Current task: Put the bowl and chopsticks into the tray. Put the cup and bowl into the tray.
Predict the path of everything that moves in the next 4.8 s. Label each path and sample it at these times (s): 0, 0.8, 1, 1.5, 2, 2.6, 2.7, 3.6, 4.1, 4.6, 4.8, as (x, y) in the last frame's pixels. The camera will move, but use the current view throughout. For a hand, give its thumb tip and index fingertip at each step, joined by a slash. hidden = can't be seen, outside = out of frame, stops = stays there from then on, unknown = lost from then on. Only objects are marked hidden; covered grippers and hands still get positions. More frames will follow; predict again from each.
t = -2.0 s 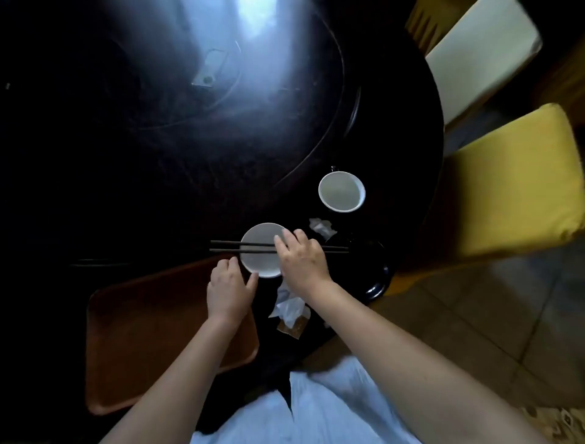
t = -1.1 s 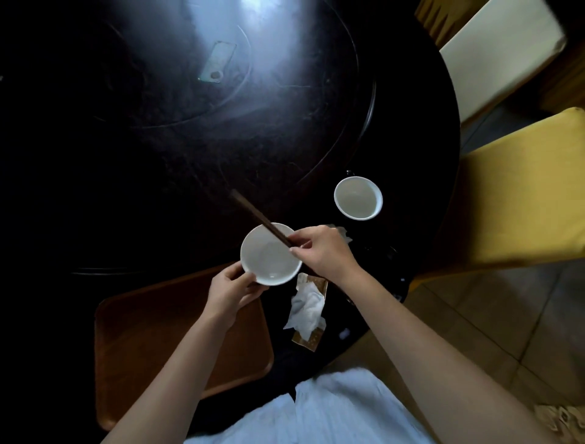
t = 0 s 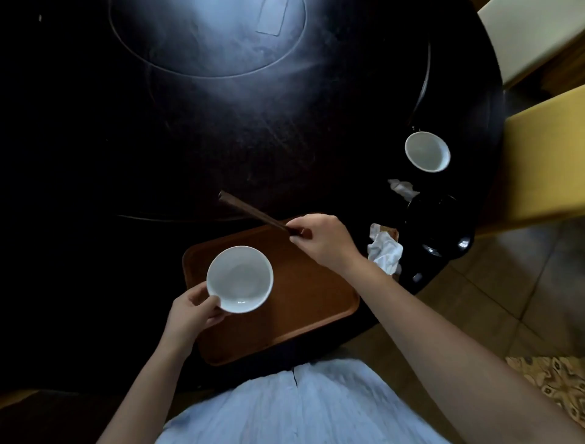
white bowl: (239, 279) (231, 286) (229, 281) (226, 271) (225, 269) stops
black cup with white interior: (427, 152) (427, 152) (427, 152) (427, 152) (427, 152) (427, 152) (427, 152) (428, 153) (419, 161) (344, 199) (310, 222)
black saucer: (440, 226) (440, 226) (440, 226) (440, 226) (440, 226) (440, 226) (440, 226) (433, 228) (443, 226) (396, 238) (347, 258)
left hand: (217, 300)/(221, 278) (208, 301)/(208, 281) (206, 299)/(206, 280) (205, 288)/(203, 271) (198, 289)/(204, 291) (381, 262)/(382, 253) (403, 242)/(404, 226) (415, 177)/(414, 174) (410, 193)/(410, 187) (340, 236)/(342, 229) (307, 261)/(309, 254)
right hand: (290, 235)/(284, 225) (274, 252)/(261, 242) (273, 273)/(267, 247) (270, 268)/(268, 237) (288, 269)/(284, 245) (435, 268)/(434, 260) (453, 262)/(455, 245) (461, 241)/(467, 226) (474, 238)/(472, 229) (429, 246)/(427, 236) (378, 263)/(378, 253)

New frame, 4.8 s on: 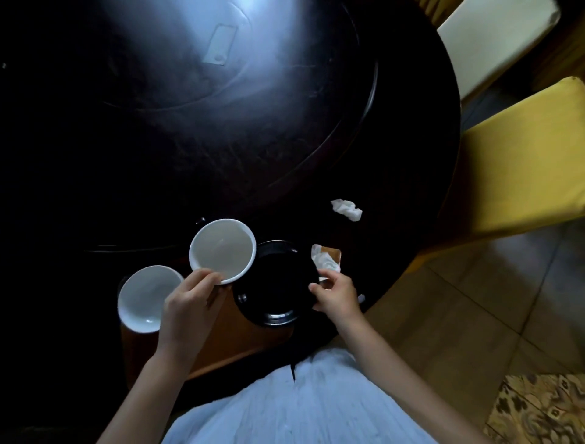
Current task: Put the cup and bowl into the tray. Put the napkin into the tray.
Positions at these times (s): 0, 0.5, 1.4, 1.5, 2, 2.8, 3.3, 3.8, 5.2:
black cup with white interior: (222, 251) (196, 275) (197, 287) (199, 287) (234, 286) (230, 280) stops
black saucer: (276, 283) (247, 289) (248, 288) (247, 287) (233, 289) stops
large crumpled white napkin: (324, 261) (324, 261) (324, 261) (324, 261) (324, 261) (324, 261) (324, 261) (324, 274) (330, 309)
small crumpled white napkin: (346, 210) (346, 210) (346, 210) (346, 210) (346, 210) (346, 210) (346, 210) (346, 210) (320, 257)
left hand: (222, 290)/(222, 283) (195, 314)/(194, 309) (197, 324)/(196, 319) (199, 324)/(197, 320) (229, 322)/(227, 317) (208, 311)/(208, 309) (211, 324)/(222, 324) (327, 299)/(330, 265) (325, 306)/(326, 304)
right hand: (311, 286)/(307, 278) (271, 299)/(278, 276) (254, 334)/(243, 314) (245, 331)/(234, 311) (255, 294)/(259, 286) (253, 292)/(259, 261) (257, 291)/(264, 263) (358, 237)/(356, 215) (333, 260)/(331, 259)

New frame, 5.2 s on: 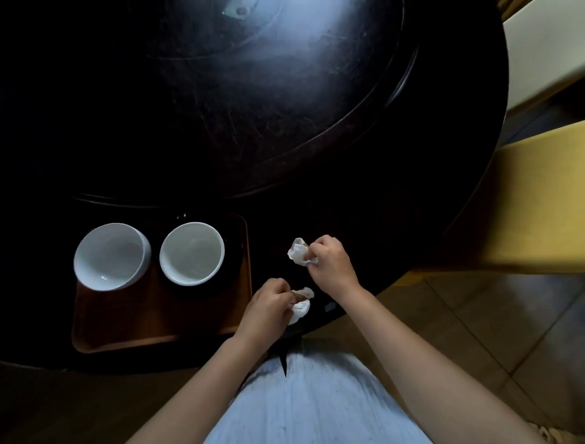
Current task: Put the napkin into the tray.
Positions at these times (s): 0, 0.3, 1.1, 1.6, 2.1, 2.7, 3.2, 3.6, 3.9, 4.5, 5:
large crumpled white napkin: (298, 308) (275, 300) (141, 311) (143, 314) (141, 312) (138, 321) stops
small crumpled white napkin: (300, 252) (303, 254) (170, 319) (166, 314) (174, 323) (302, 329) (359, 294) (345, 287) (337, 294) (304, 338) (314, 321)
left hand: (290, 305)/(292, 304) (269, 300)/(273, 294) (125, 322)/(129, 312) (137, 354)/(148, 316) (148, 353)/(150, 310) (247, 335)/(251, 297) (249, 332)/(253, 299) (251, 336)/(253, 300) stops
right hand: (313, 259)/(311, 257) (306, 266)/(309, 264) (173, 331)/(177, 331) (168, 339)/(161, 319) (189, 336)/(186, 338) (308, 348)/(307, 348) (365, 309)/(366, 292) (350, 292)/(348, 281) (343, 297)/(342, 287) (315, 347)/(305, 343) (329, 325)/(315, 320)

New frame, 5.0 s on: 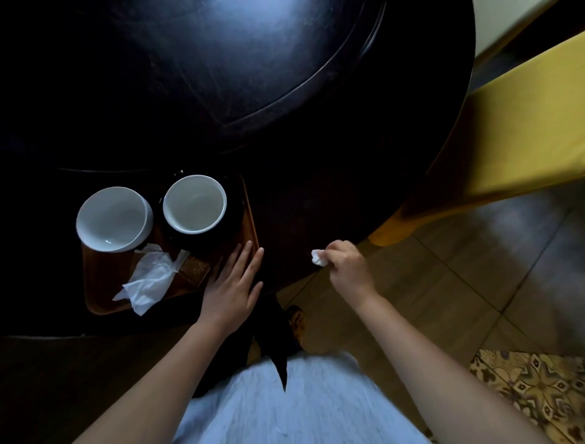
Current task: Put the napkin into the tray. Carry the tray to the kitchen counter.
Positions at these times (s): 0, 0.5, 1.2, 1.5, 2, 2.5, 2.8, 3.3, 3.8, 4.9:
small crumpled white napkin: (319, 257) (284, 273) (215, 264) (215, 265) (210, 263) stops
left hand: (261, 281)/(259, 246) (252, 297)/(248, 266) (227, 319)/(225, 289) (226, 319)/(225, 287) (227, 319)/(225, 287) (112, 300)/(98, 275) (92, 267)/(67, 249) (87, 260)/(87, 249) (88, 258)/(90, 249) (81, 243)/(92, 219)
right hand: (334, 260)/(320, 257) (301, 270)/(290, 267) (241, 262)/(234, 253) (238, 293)/(233, 267) (235, 292)/(234, 260) (252, 252)/(258, 235) (250, 228)/(260, 209) (255, 224)/(256, 209) (251, 227)/(248, 221) (260, 239)/(259, 228)

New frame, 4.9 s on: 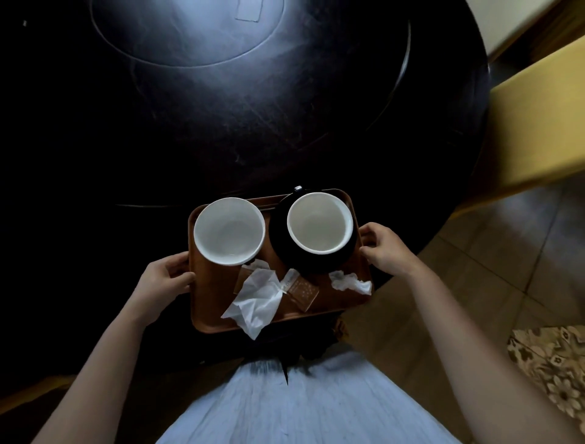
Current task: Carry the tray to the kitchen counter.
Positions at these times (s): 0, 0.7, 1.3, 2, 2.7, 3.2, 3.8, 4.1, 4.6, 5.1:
brown plastic tray: (279, 261) (383, 323) outside outside outside hidden hidden hidden hidden hidden
left hand: (197, 273)/(203, 248) (279, 282)/(308, 275) outside outside outside unknown
right hand: (358, 247)/(354, 237) (488, 352)/(495, 352) outside outside unknown

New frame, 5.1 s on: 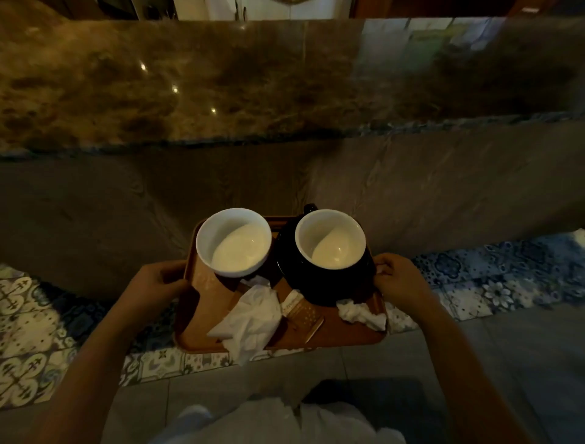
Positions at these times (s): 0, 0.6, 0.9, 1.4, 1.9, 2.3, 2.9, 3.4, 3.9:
brown plastic tray: (281, 282) (313, 188) (322, 150) (312, 95) (315, 63) stops
left hand: (197, 281)/(206, 263) (236, 192)/(243, 174) (245, 155)/(256, 136) (241, 93)/(250, 76) (254, 64)/(261, 54) (266, 59)/(270, 52) (266, 60)/(266, 62) (265, 60)/(263, 57) (264, 67)/(263, 58)
right hand: (378, 275)/(372, 275) (391, 177)/(381, 171) (396, 140)/(388, 132) (379, 88)/(373, 82) (374, 54)/(369, 50) (367, 51)/(366, 54) (360, 54)/(361, 51) (363, 56)/(361, 56) (367, 56)/(359, 51)

